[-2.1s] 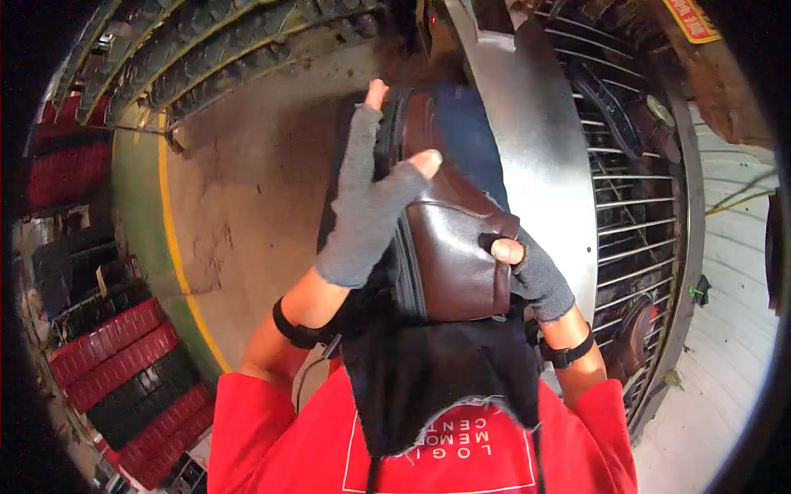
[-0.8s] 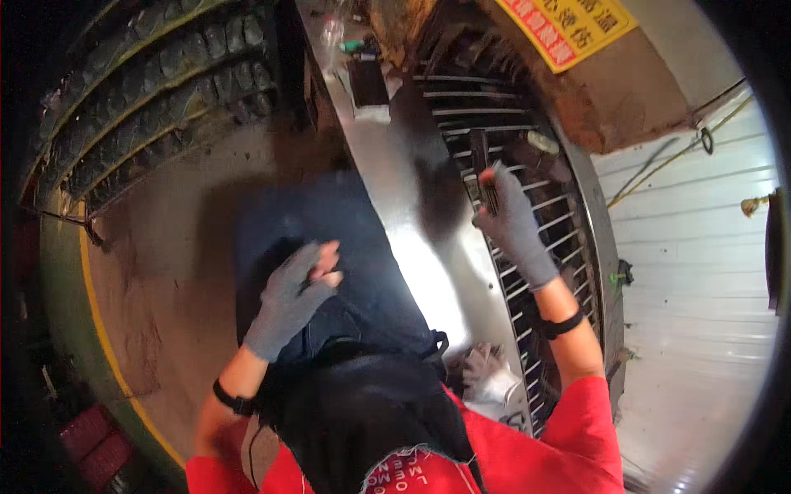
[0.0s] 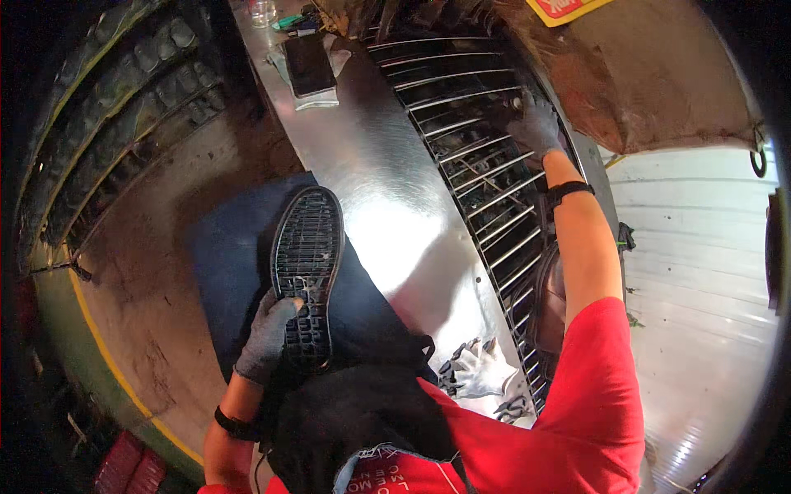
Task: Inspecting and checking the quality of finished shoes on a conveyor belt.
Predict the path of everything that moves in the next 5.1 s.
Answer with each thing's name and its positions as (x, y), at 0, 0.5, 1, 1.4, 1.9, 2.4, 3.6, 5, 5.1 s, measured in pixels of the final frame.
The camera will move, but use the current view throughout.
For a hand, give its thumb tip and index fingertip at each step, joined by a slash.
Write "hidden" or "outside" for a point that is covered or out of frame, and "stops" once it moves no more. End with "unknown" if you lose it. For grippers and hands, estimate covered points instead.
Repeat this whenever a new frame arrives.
black rubber sole: (305, 274) (306, 274) (291, 308) (304, 266) (279, 292) (212, 230) (182, 336) (257, 305) (263, 309)
brown leather boot upper on last: (507, 111) (520, 176) (472, 223) (289, 353) (357, 287) (303, 305) (230, 407) (310, 320) (319, 322)
left hand: (298, 303)/(306, 286) (298, 291)/(308, 275) (265, 280)/(266, 239) (212, 283)/(257, 201) (259, 197)/(266, 172) (160, 230)/(228, 174) (186, 393)/(148, 256) (309, 314)/(218, 226) (314, 326)/(227, 242)
right hand: (506, 117)/(517, 79) (540, 185)/(542, 171) (499, 225)/(485, 211) (377, 305)/(345, 286) (411, 263)/(365, 254) (341, 269)/(301, 284) (293, 323)/(323, 303) (383, 320)/(360, 253) (388, 315)/(362, 255)

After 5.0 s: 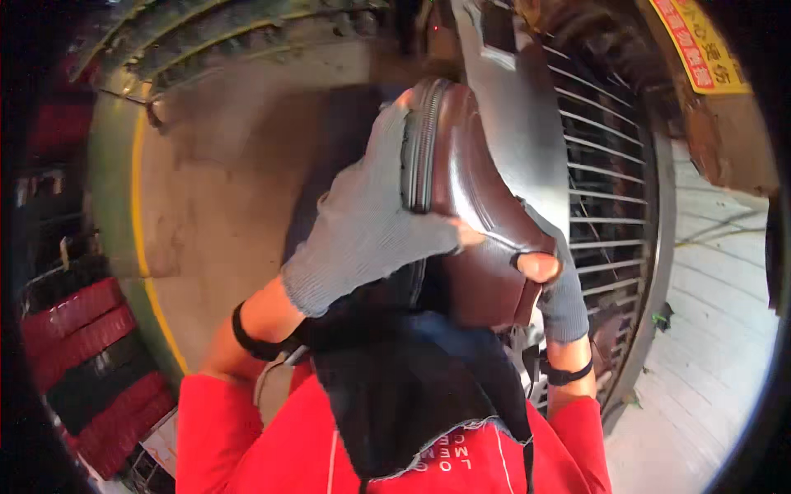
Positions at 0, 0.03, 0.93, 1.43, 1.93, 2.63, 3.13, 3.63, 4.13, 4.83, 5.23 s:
black rubber sole: (420, 185) (423, 191) (413, 186) (417, 251) (421, 160) (428, 218) (396, 207) (556, 226) hidden hidden hidden
brown leather boot upper on last: (482, 216) (487, 223) (424, 109) (411, 150) (416, 117) (441, 144) (462, 229) (593, 256) (615, 324) stops
left hand: (476, 214)/(416, 101) (466, 229)/(413, 120) (373, 216)/(395, 200) (392, 278)/(411, 218) (409, 183)/(408, 128) (422, 253)/(416, 118) (430, 149)/(395, 79) (419, 194)/(428, 181) (429, 207)/(415, 202) (441, 190)/(426, 199) (441, 190)/(425, 199)
right hand: (512, 258)/(500, 199) (517, 255)/(500, 201) (451, 159)/(459, 128) (444, 269)/(449, 228) (437, 178)/(444, 148) (473, 212)/(454, 159) (491, 253)/(460, 195) (598, 271)/(591, 254) (526, 190)/(555, 163) (507, 121)/(526, 102) (503, 121)/(524, 104)

